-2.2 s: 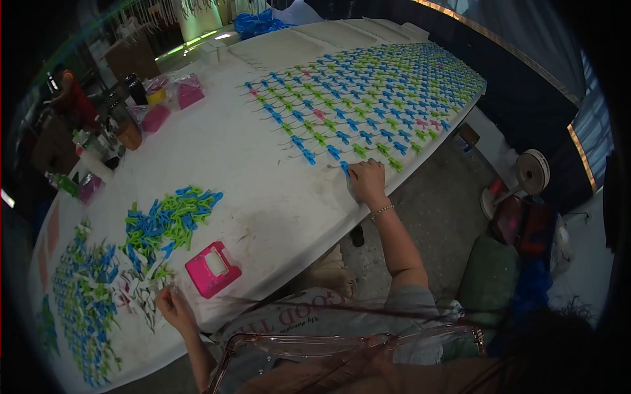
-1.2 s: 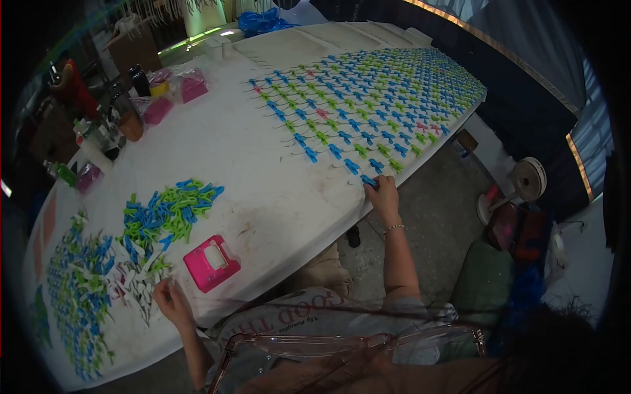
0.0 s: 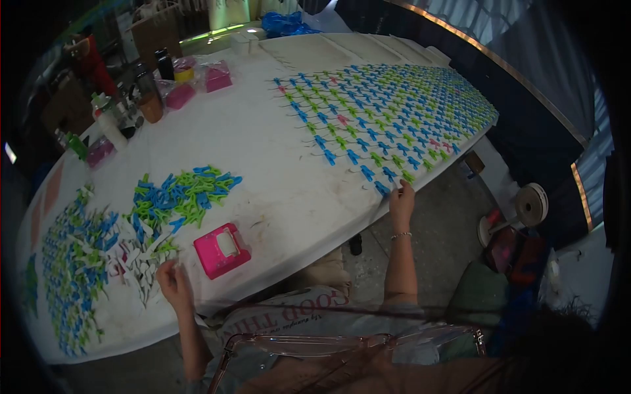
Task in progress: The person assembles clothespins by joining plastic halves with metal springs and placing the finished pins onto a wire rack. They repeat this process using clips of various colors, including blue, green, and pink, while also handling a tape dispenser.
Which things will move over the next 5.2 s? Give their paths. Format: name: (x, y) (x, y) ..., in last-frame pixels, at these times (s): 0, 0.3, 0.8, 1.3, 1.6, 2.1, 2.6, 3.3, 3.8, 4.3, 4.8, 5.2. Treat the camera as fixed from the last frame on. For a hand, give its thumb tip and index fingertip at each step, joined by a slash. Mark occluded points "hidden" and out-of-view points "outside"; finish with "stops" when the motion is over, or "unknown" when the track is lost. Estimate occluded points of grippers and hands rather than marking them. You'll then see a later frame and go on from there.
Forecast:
white strip: hidden hidden hidden (159, 230) (182, 237) (207, 238) (216, 244) (219, 223) (210, 236) (213, 241) (233, 237) (221, 225)
left hand: (174, 270)/(169, 264) (174, 236)/(170, 228) (146, 227)/(143, 222) (158, 235)/(153, 232) (173, 233)/(166, 214) (192, 235)/(191, 227) (203, 250)/(200, 247) (220, 242)/(215, 242) (201, 242)/(193, 223) (205, 249)/(199, 233) (220, 248)/(217, 239) (219, 239)/(212, 228)
right hand: (396, 189)/(401, 180) (327, 198)/(329, 192) (262, 239)/(261, 237) (261, 239)/(261, 237) (228, 234)/(225, 230) (224, 239)/(220, 235) (234, 240)/(227, 237) (225, 238)/(219, 217) (227, 243)/(218, 233) (233, 242)/(220, 234) (250, 231)/(235, 221) (271, 199)/(271, 176)

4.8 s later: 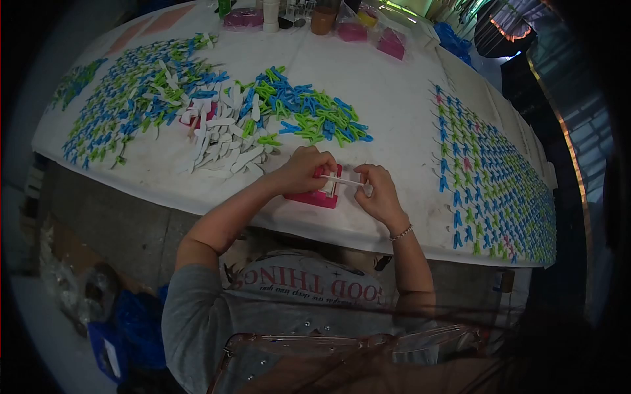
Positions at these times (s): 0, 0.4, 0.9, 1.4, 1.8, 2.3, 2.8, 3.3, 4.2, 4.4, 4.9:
white strip: (344, 181) (344, 163) (302, 153) (312, 163) (322, 171) (366, 180) (442, 196) (442, 194) hidden hidden hidden
green clothespin: hidden hidden (361, 135) (341, 172) (333, 180) (372, 185) (447, 202) stops
left hand: (324, 180)/(329, 172) (332, 172)/(335, 159) (294, 177)/(294, 159) (302, 184)/(304, 161) (310, 194)/(310, 171) (302, 175)/(303, 153) (266, 161)/(268, 147) (261, 153)/(261, 150) (313, 137)/(319, 134) (319, 144)/(324, 139) (311, 152)/(312, 146)
right hand: (361, 189)/(357, 171) (388, 177)/(402, 160) (355, 139)/(367, 133) (349, 183)/(352, 172) (341, 191)/(344, 180) (378, 194)/(379, 191) (447, 207)/(447, 207) (445, 202)/(449, 199) (328, 181)/(319, 180) (336, 176)/(336, 173) (330, 176)/(330, 169)

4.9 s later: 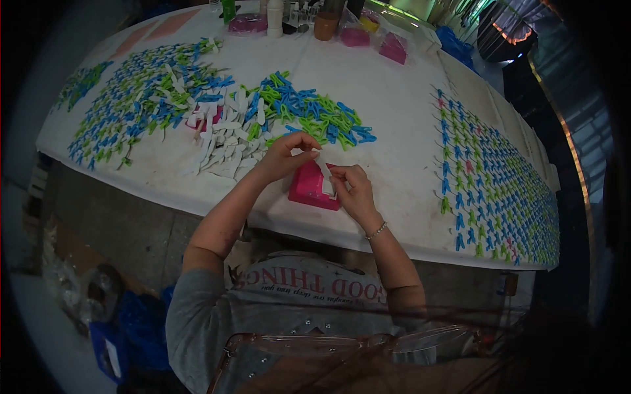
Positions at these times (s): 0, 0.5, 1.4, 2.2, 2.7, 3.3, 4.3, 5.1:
white strip: (323, 168) (343, 180) (331, 164) (352, 168) (307, 157) (325, 175) (432, 219) hidden
green clothespin: hidden hidden hidden hidden (347, 145) (337, 188) (438, 229) (446, 225)
left hand: (315, 154)/(316, 148) (322, 178)/(320, 174) (326, 164)/(328, 147) (338, 181)/(340, 170) (304, 177)/(300, 160) (314, 196)/(318, 173) (260, 167)/(258, 158) (231, 134)/(231, 134)
right hand: (334, 178)/(333, 172) (360, 184)/(357, 177) (334, 182)/(337, 168) (364, 168)/(363, 147) (352, 151)/(355, 150) (347, 197)/(357, 188) (438, 237)/(441, 235) (426, 213)/(431, 210)

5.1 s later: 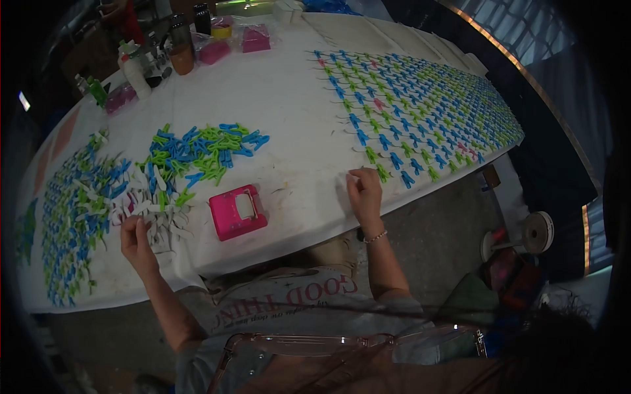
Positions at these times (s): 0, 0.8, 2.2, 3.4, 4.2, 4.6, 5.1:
white strip: (144, 224) (228, 193) (239, 180) (257, 190) (213, 191) (219, 189) (228, 199)
blue clothespin: hidden hidden hidden (229, 161) (254, 157) (246, 192) (238, 200)
left hand: (139, 221)/(139, 220) (214, 188)/(213, 178) (238, 205)/(233, 203) (249, 206)/(248, 195) (221, 216)/(210, 200) (227, 213)/(214, 194) (230, 217)/(220, 198)
right hand: (349, 178)/(353, 172) (249, 204)/(246, 198) (245, 200)/(240, 178) (266, 188)/(252, 171) (254, 161)/(252, 152) (260, 198)/(256, 183) (254, 203)/(249, 194)

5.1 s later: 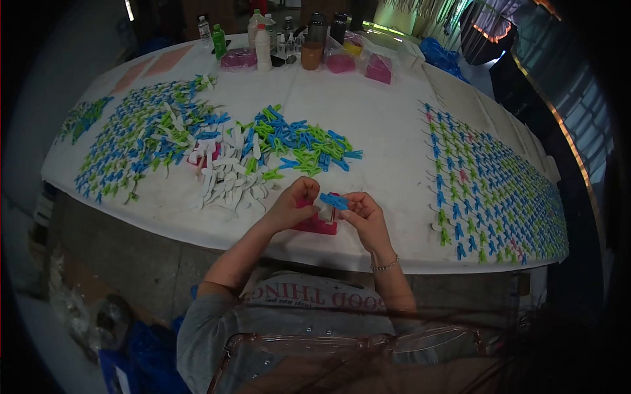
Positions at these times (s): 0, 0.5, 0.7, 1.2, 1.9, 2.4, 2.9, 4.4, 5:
white strip: (323, 196) (378, 162) (381, 164) (384, 150) (404, 101) (412, 101) (412, 101) hidden hidden
blue clothespin: (333, 201) (390, 167) (394, 170) (393, 156) (410, 105) (417, 105) (418, 106) (405, 109) (405, 109)
white strip: hidden hidden hidden hidden hidden hidden hidden (255, 177) (305, 183)
left hand: (316, 211)/(316, 191) (292, 196)/(286, 185) (285, 207)/(284, 203) (280, 221)/(278, 216) (278, 222)/(273, 216) (289, 218)/(278, 211) (285, 214)/(278, 211) (255, 182)/(250, 172) (300, 169)/(302, 162)
right hand: (344, 210)/(343, 200) (391, 171)/(393, 172) (392, 173)/(397, 171) (379, 172)/(388, 166) (397, 110)/(403, 113) (404, 108)/(410, 110) (403, 110)/(410, 113) (332, 182)/(332, 176) (318, 198)/(317, 190)

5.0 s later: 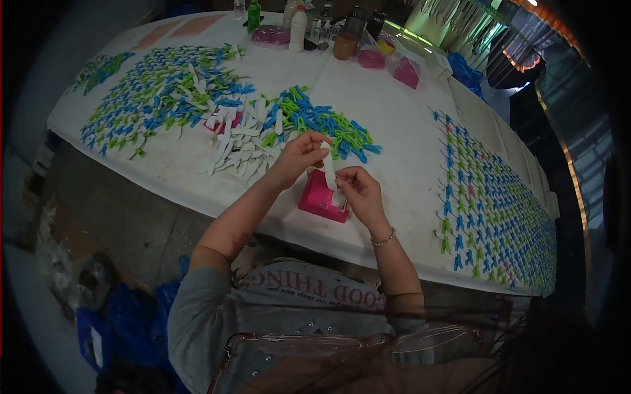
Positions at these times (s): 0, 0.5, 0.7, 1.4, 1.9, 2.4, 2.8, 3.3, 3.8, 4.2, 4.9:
white strip: (328, 165) (335, 178) (336, 183) (361, 176) (346, 176) (347, 194) (365, 188) (318, 168) (324, 180) (330, 186) (354, 178)
blue clothespin: hidden hidden hidden hidden hidden (360, 155) (360, 155) (358, 156) (366, 182) (345, 197) (357, 188)
left hand: (326, 150)/(329, 144) (332, 163)/(333, 159) (328, 173)/(328, 169) (344, 194)/(341, 190) (343, 175)/(348, 159) (332, 192)/(336, 182) (349, 197)/(354, 187) (315, 186)/(316, 171) (319, 199)/(319, 180) (321, 203)/(326, 180) (314, 193)/(318, 172)
right hand: (338, 183)/(338, 174) (344, 190)/(345, 183) (349, 195)/(349, 188) (356, 186)/(365, 169) (345, 194)/(350, 180) (360, 202)/(361, 188) (372, 188)/(373, 170) (360, 160)/(361, 153) (372, 187)/(377, 175) (355, 209)/(358, 195) (369, 191)/(367, 190)

